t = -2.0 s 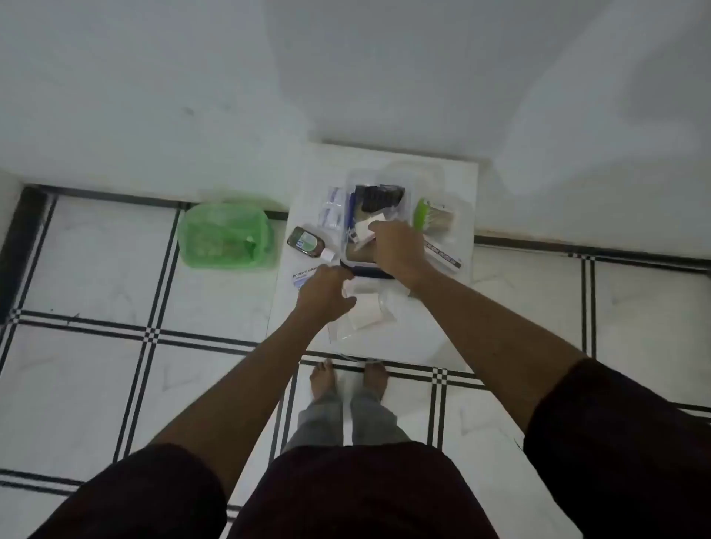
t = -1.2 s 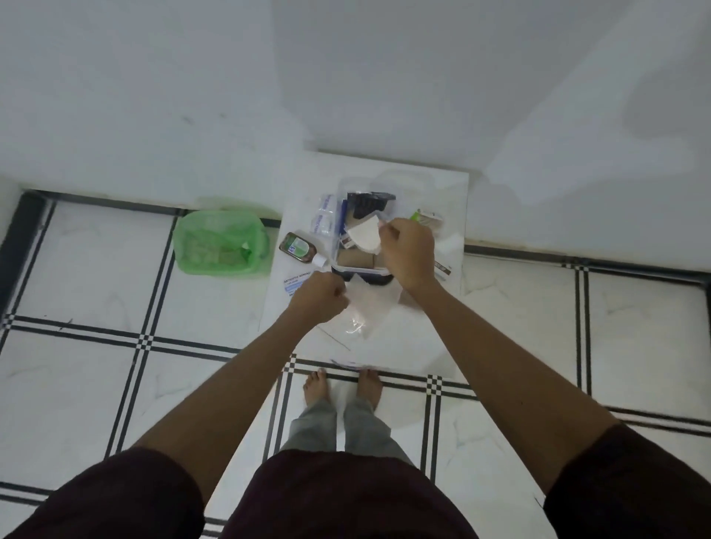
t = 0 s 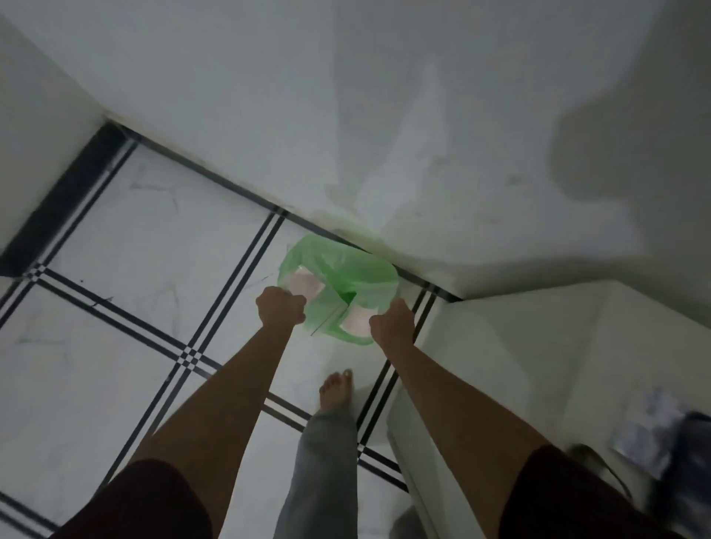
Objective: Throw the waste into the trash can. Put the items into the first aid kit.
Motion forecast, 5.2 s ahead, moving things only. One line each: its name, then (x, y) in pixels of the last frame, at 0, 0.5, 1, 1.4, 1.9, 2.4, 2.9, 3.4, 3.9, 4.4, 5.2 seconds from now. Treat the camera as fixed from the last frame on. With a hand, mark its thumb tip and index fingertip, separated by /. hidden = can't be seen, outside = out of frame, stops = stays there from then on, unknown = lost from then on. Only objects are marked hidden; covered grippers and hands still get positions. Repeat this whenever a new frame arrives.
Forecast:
clear plastic packet with pale pad: (307, 284) (323, 289) hidden hidden hidden hidden hidden hidden hidden hidden hidden
clear plastic packet with pale pad: (359, 319) (357, 304) hidden hidden hidden hidden hidden hidden hidden hidden hidden
small brown antiseptic bottle: (594, 465) (594, 465) (594, 465) (594, 465) (594, 465) (611, 500) (624, 494) outside outside outside outside
left hand: (302, 308)/(294, 311) (309, 308)/(303, 301) (554, 526)/(539, 465) outside outside (606, 521)/(639, 480) (601, 505)/(613, 479) outside outside outside outside
right hand: (377, 323)/(390, 308) (376, 320)/(375, 309) outside/(616, 493) outside outside outside outside outside outside outside outside

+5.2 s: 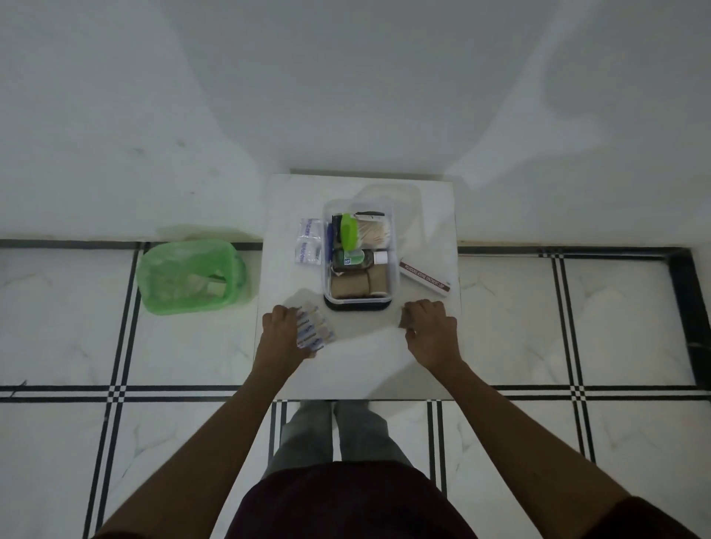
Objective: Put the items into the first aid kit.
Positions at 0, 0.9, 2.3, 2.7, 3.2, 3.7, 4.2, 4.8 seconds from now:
strip of blue-white adhesive bandages: (312, 328) hidden (361, 251) stops
tan bandage roll: (408, 318) (357, 283) stops
white medicine sachet: (309, 241) (309, 241) (306, 232) (292, 222) (329, 234) (340, 227) (334, 231) (330, 230)
long white box with dark red stripe: (424, 278) (424, 278) (411, 266) (381, 248) (341, 268) (356, 270) stops
left hand: (316, 360)/(297, 322) (356, 248)/(360, 246) (316, 251)/(306, 250) (287, 215)/(285, 220) (337, 227)/(334, 229) (345, 222)/(337, 234) (327, 228)/(324, 225) (323, 244)/(324, 246)
right hand: (411, 336)/(408, 315) (362, 291)/(355, 276) (415, 273)/(415, 256) (386, 258)/(384, 235) (352, 270)/(344, 267) (368, 278)/(367, 270) (373, 267)/(375, 259) (402, 286)/(398, 294)

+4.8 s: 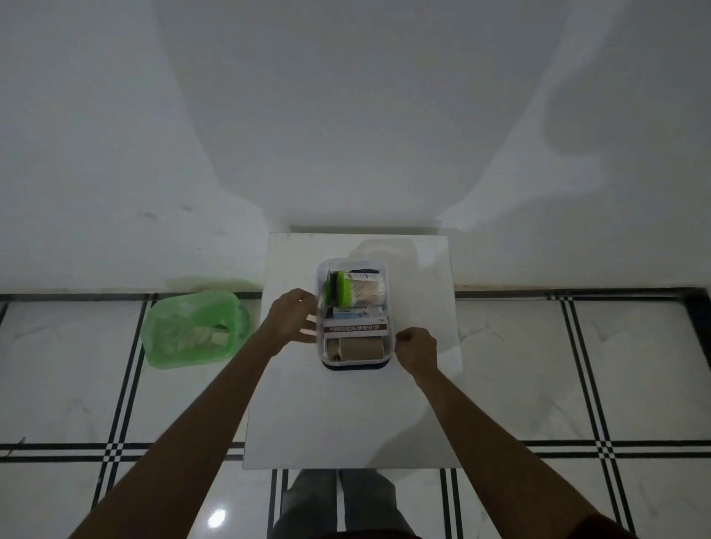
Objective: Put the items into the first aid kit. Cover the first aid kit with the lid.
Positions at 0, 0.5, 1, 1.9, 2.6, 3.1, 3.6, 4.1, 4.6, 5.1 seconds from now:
dark first aid kit lid: (355, 366) (367, 364) (399, 303) (349, 312) stops
left hand: (317, 305)/(319, 306) (316, 327)/(319, 306) (316, 328)/(319, 302) (314, 314)/(312, 310) (309, 316)/(306, 320) (314, 315)/(316, 331) (312, 283)/(318, 307) (332, 293)/(317, 264) (338, 290)/(325, 262) (339, 294)/(324, 264)
right hand: (399, 343)/(396, 351) (394, 343)/(397, 350) (404, 300)/(407, 290) (384, 319)/(393, 312) (375, 316)/(386, 318) (379, 314)/(379, 317) (376, 312)/(375, 324) (350, 284)/(375, 255) (349, 280)/(368, 262) (351, 290)/(370, 265)

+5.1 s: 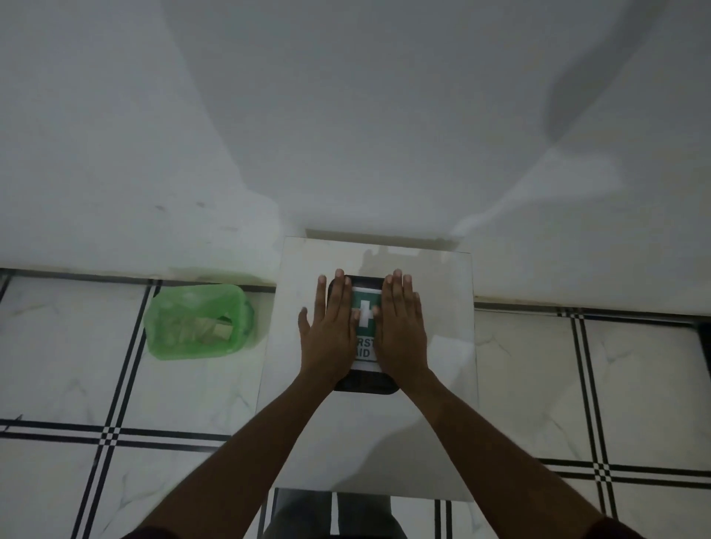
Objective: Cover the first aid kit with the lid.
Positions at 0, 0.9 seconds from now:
left hand: (358, 314)/(344, 279) (352, 346)/(342, 309)
right hand: (371, 309)/(392, 283) (371, 345)/(391, 312)

